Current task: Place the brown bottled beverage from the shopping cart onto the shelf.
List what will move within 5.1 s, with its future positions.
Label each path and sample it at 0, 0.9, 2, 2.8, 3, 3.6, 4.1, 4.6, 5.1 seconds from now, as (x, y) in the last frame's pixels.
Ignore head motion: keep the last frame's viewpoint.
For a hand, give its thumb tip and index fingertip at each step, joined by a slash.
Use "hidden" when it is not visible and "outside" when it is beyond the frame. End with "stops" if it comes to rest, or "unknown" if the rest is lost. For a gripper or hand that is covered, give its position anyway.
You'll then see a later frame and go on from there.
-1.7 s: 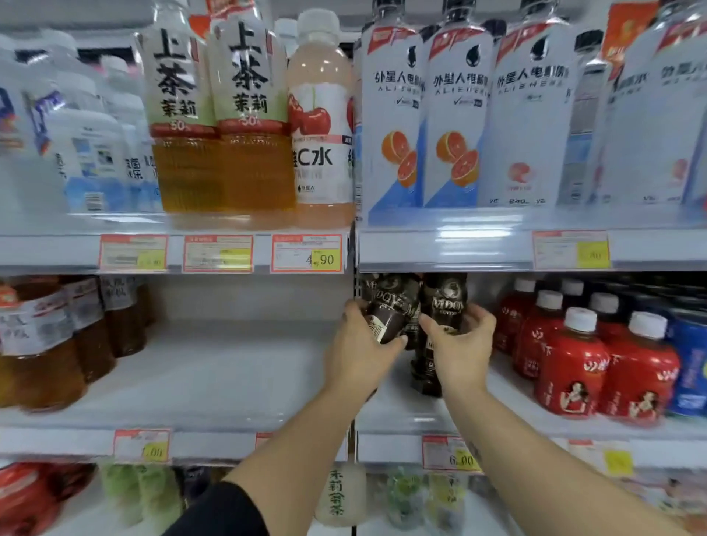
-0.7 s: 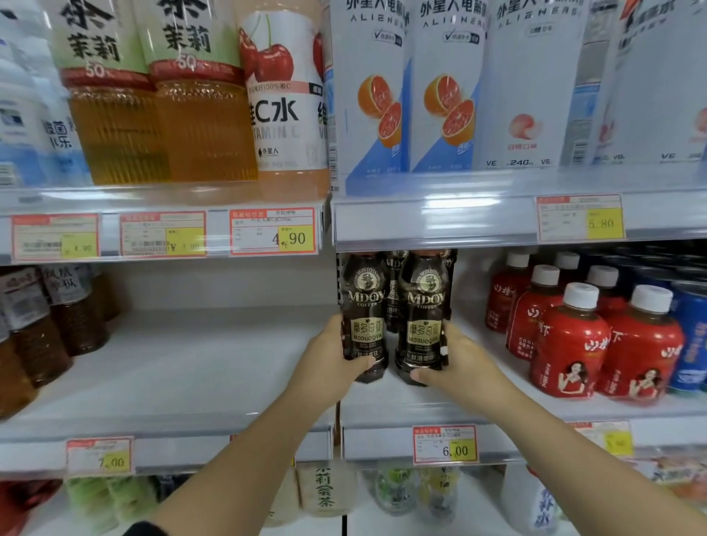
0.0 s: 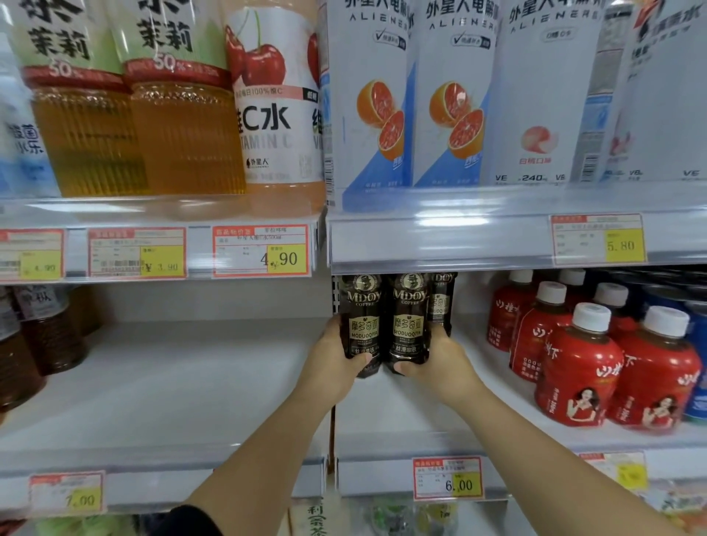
brown coffee bottle: (361, 320) hidden hidden hidden hidden (358, 307) stops
brown coffee bottle: (409, 318) hidden hidden hidden hidden (407, 297) (407, 297) (407, 297) hidden
brown coffee bottle: hidden outside outside outside outside outside (320, 423) (412, 343) (416, 342)
brown coffee bottle: hidden hidden outside outside outside outside (417, 492) (477, 351) (464, 334)
left hand: (368, 353)/(355, 314) outside outside outside outside outside (330, 442)/(298, 375) (422, 382)/(392, 328) (446, 349)/(390, 299)
right hand: (397, 365)/(412, 327) outside outside outside outside outside (403, 421)/(423, 347) (448, 294)/(467, 261) (447, 274)/(457, 271)

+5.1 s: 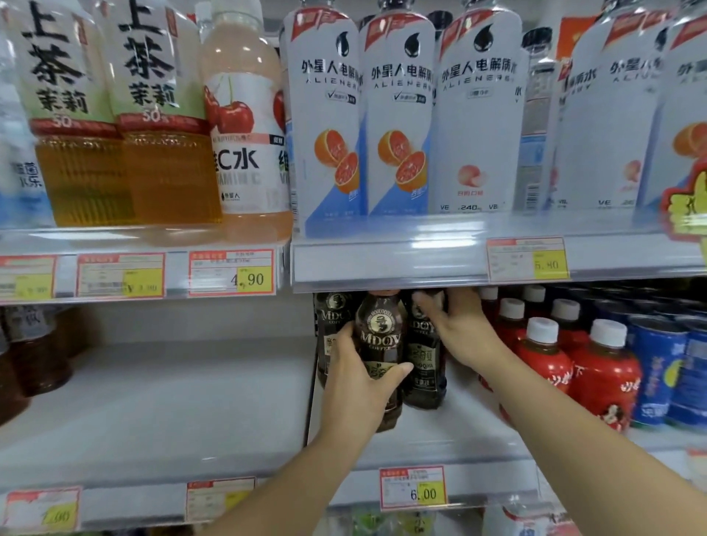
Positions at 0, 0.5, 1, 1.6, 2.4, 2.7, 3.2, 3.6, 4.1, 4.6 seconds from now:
brown coffee bottle: (380, 356) (371, 356) (371, 353) (336, 363) stops
brown coffee bottle: (424, 348) (422, 339) (421, 335) (396, 351) hidden hidden hidden hidden hidden hidden
brown coffee bottle: outside outside outside outside outside outside outside outside outside (163, 466)
brown coffee bottle: outside outside outside outside outside outside outside outside outside (288, 473)
left hand: (411, 363)/(360, 317) (390, 376)/(345, 321) (389, 376)/(354, 318) (284, 447)/(286, 407) outside outside outside outside outside outside/(102, 469)
right hand: (411, 293)/(423, 290) (418, 346)/(433, 310) (417, 346)/(436, 306) (306, 465)/(297, 444) outside outside outside outside outside (234, 473)/(251, 406)

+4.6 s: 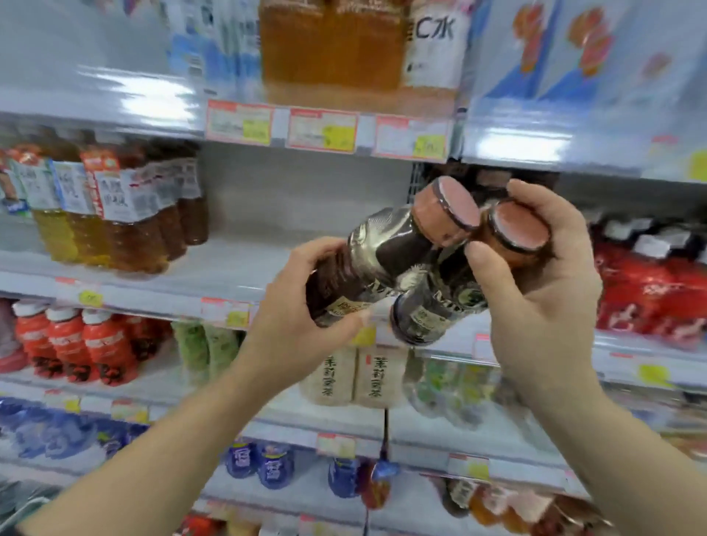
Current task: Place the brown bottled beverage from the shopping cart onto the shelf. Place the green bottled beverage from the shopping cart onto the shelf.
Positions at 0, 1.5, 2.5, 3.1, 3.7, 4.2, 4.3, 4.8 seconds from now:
brown coffee bottle: (381, 256) (563, 229) (543, 249) stops
brown coffee bottle: (458, 282) hidden (550, 248) hidden hidden hidden hidden hidden
left hand: (367, 314)/(354, 244) (539, 285)/(537, 221) (476, 303)/(478, 256) (160, 437)/(176, 423) outside outside outside outside
right hand: (471, 243)/(509, 191) (536, 278)/(537, 232) (520, 280)/(566, 247) (214, 411)/(210, 407) outside/(124, 535) outside/(132, 527) outside/(131, 528) outside

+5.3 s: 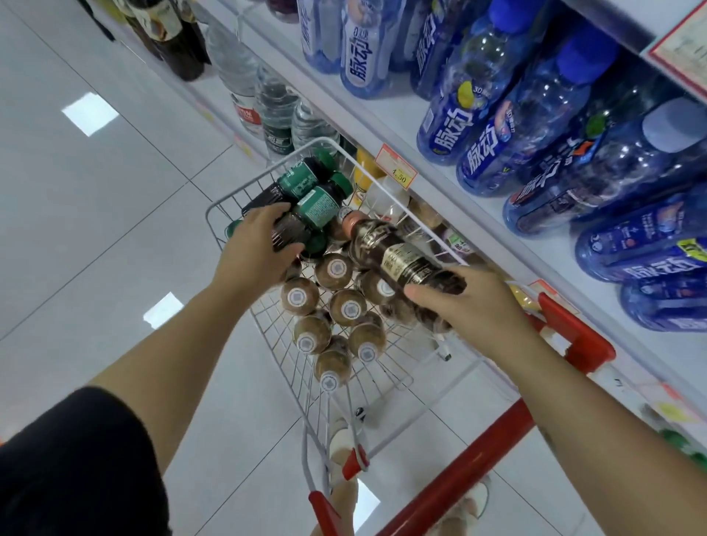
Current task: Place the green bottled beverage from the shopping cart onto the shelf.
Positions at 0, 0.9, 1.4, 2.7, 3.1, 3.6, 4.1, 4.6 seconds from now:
brown coffee bottle: (404, 263) (477, 246) hidden hidden hidden hidden hidden hidden
green-capped Starbucks bottle: (306, 218) (369, 230) hidden hidden hidden hidden hidden hidden
left hand: (302, 244)/(287, 200) (400, 270)/(366, 227) unknown
right hand: (405, 289)/(413, 282) (479, 273)/(484, 281) unknown

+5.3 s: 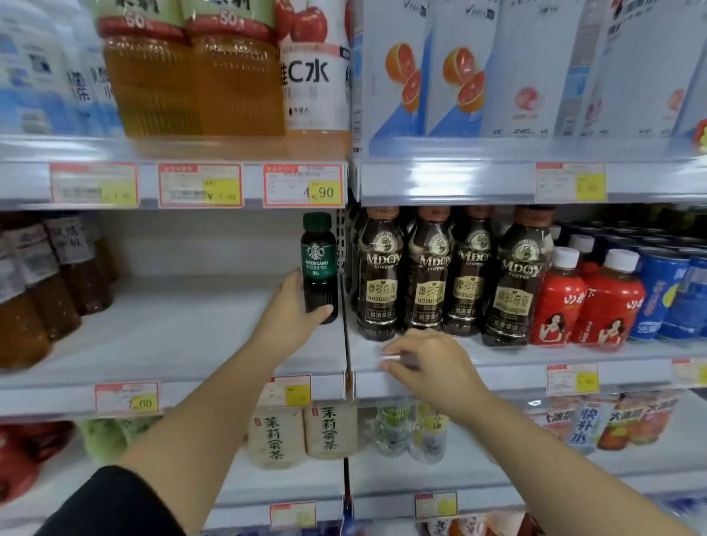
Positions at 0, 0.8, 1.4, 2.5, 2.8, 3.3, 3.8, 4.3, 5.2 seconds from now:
green-capped Starbucks bottle: (319, 267) hidden hidden hidden hidden hidden hidden hidden (266, 223)
green-capped Starbucks bottle: hidden outside outside outside outside outside outside outside (265, 289)
green-capped Starbucks bottle: hidden hidden hidden outside outside outside outside outside (198, 297)
left hand: (331, 305)/(308, 266) outside outside outside outside outside outside outside (242, 325)/(223, 269)
right hand: (379, 358)/(378, 347) outside outside outside outside outside outside outside (267, 302)/(283, 241)

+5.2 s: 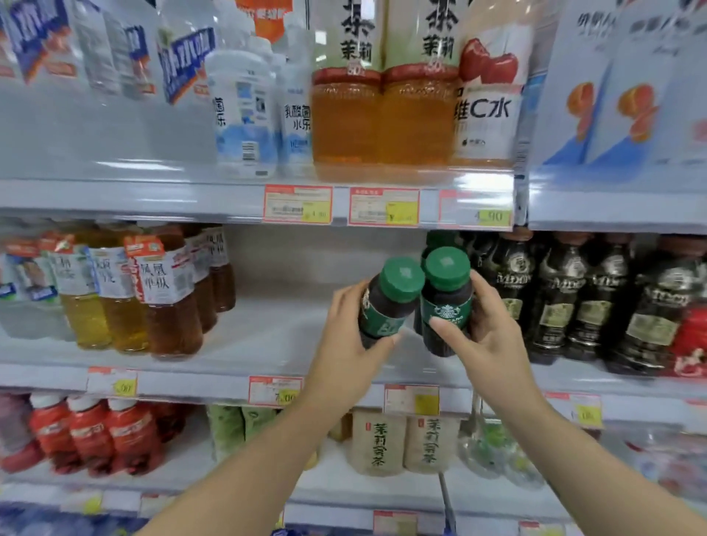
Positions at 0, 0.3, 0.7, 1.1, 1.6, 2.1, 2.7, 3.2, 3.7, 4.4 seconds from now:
green-capped Starbucks bottle: (445, 303) (447, 301) (447, 299) (442, 293) (423, 301) hidden hidden hidden hidden hidden
green-capped Starbucks bottle: (386, 306) (399, 298) (398, 294) (406, 283) (386, 291) hidden hidden hidden hidden hidden
left hand: (396, 333)/(383, 281) (420, 316)/(391, 276) (405, 325)/(392, 282) (414, 311)/(399, 275) (300, 390)/(303, 352) outside outside outside outside outside
right hand: (431, 314)/(455, 260) (438, 305)/(451, 263) (429, 331)/(446, 283) (427, 325)/(449, 277) (339, 389)/(328, 368) outside outside outside outside outside

